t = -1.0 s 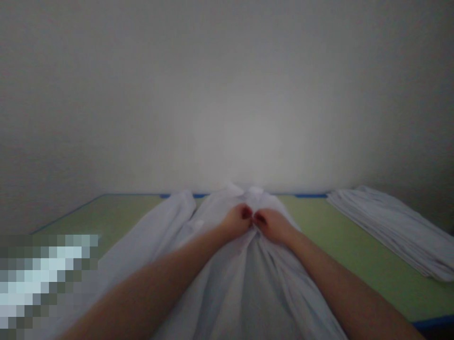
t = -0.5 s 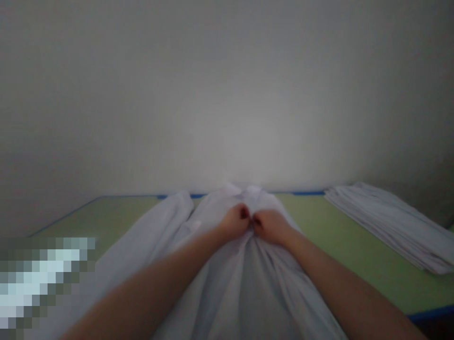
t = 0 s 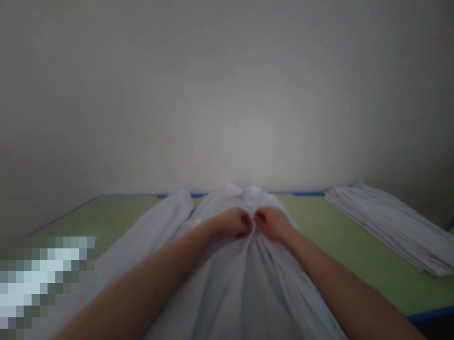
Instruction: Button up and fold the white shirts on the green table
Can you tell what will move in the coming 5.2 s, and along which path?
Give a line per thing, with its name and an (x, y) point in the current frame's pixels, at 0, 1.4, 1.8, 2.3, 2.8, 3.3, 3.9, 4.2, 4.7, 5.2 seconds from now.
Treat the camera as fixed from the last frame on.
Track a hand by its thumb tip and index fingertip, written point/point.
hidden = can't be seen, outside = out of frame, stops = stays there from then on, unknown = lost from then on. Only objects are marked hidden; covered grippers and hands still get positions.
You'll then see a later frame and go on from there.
left hand: (247, 233)/(248, 234) (240, 242)/(238, 238) (238, 226)/(239, 226) (239, 219)/(240, 223) (245, 218)/(248, 224) (249, 222)/(249, 229) (249, 221)/(248, 227) (248, 223)/(247, 230) (248, 224)/(247, 229) (254, 217)/(249, 224)

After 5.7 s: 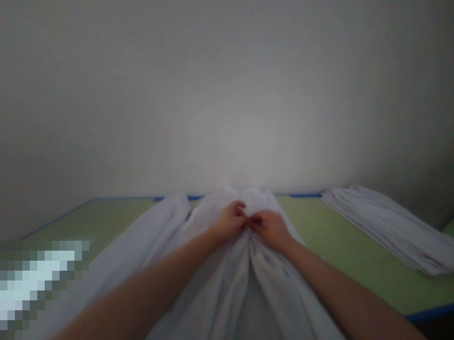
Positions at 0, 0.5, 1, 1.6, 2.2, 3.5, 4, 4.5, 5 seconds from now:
left hand: (248, 220)/(247, 210) (245, 225)/(248, 215) (246, 228)/(251, 220) (248, 225)/(247, 223) (243, 212)/(239, 221) (236, 235)/(232, 220) (233, 250)/(232, 253) unknown
right hand: (250, 224)/(249, 222) (250, 229)/(251, 229) (254, 231)/(252, 231) (254, 225)/(252, 225) (253, 242)/(253, 229) (259, 222)/(266, 229) (255, 227)/(263, 231) (257, 226)/(263, 232) (253, 227)/(259, 234)

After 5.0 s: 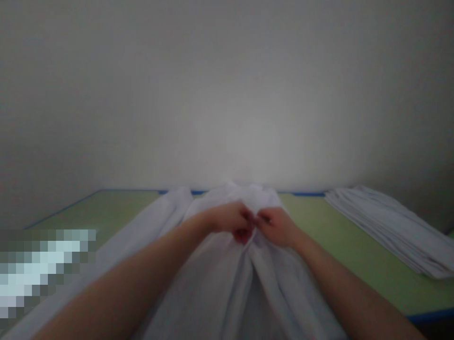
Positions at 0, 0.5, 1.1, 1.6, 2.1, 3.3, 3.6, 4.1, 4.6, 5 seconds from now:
left hand: (254, 231)/(251, 234) (253, 217)/(254, 219) (253, 219)/(253, 221) (251, 227)/(249, 230) (251, 221)/(252, 224) (255, 219)/(249, 218) (256, 218)/(249, 218) (258, 216)/(251, 218) (244, 199)/(239, 203) (253, 216)/(251, 210)
right hand: (256, 222)/(261, 229) (258, 215)/(259, 221) (261, 217)/(256, 223) (259, 227)/(255, 226) (256, 223)/(253, 223) (257, 220)/(256, 220) (256, 220)/(257, 220) (258, 217)/(260, 217) (257, 219)/(263, 223) (270, 202)/(273, 207)

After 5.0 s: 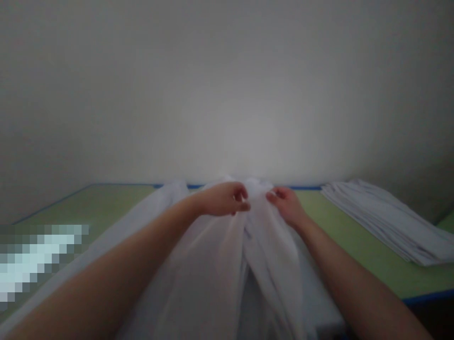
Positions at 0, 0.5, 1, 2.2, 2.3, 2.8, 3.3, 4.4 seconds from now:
white long-sleeved shirt: (234, 259) (236, 263) (237, 265) (234, 258) (234, 258) (227, 251) (236, 260) (270, 276)
left hand: (250, 209)/(248, 203) (240, 258)/(231, 245) unknown
right hand: (267, 194)/(270, 200) (275, 189)/(272, 195) (274, 190)/(274, 197) (283, 202)/(287, 198) (280, 208)/(283, 206) (283, 194)/(279, 194) (282, 210)/(280, 216) outside

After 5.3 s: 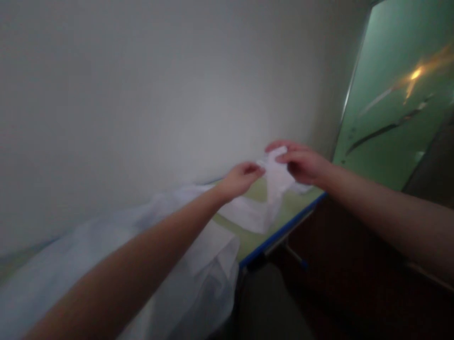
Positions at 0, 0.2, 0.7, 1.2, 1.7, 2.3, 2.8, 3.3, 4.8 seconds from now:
white long-sleeved shirt: (170, 262) (149, 287) (140, 290) (143, 281) (145, 280) (146, 283) stops
left hand: (264, 173)/(263, 174) (209, 180)/(209, 184) (150, 230)/(140, 233) (138, 229)/(136, 232) (134, 230)/(133, 234) (141, 239)/(136, 249) (137, 236)/(138, 238) (139, 237)/(139, 244) (140, 237)/(148, 237)
right hand: (276, 163)/(267, 151) (206, 169)/(200, 158) (139, 213)/(141, 206) (138, 232)/(142, 222) (145, 232)/(146, 227) (149, 224)/(150, 225) (137, 233)/(144, 235) (145, 232)/(146, 236) (144, 236)/(151, 238)

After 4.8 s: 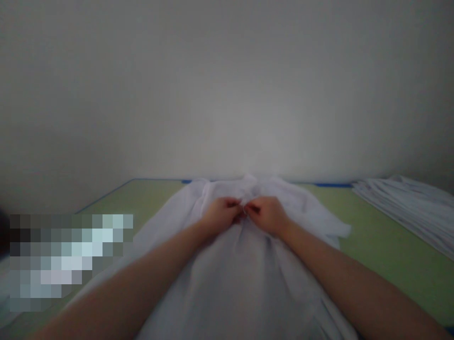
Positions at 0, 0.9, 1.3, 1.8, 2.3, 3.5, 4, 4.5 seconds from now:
white long-sleeved shirt: (241, 259) (241, 260) (241, 259) (241, 260) (243, 261) (231, 275) (234, 277) (232, 285)
left hand: (244, 209)/(246, 212) (247, 207)/(247, 212) (247, 204)/(246, 209) (245, 204)/(241, 212) (248, 213)/(245, 217) (168, 233)/(151, 236) unknown
right hand: (247, 211)/(249, 215) (247, 211)/(250, 214) (248, 201)/(251, 207) (245, 204)/(248, 207) (247, 212)/(247, 212) (242, 238)/(241, 220) (243, 237)/(241, 220) (260, 225)/(249, 221)

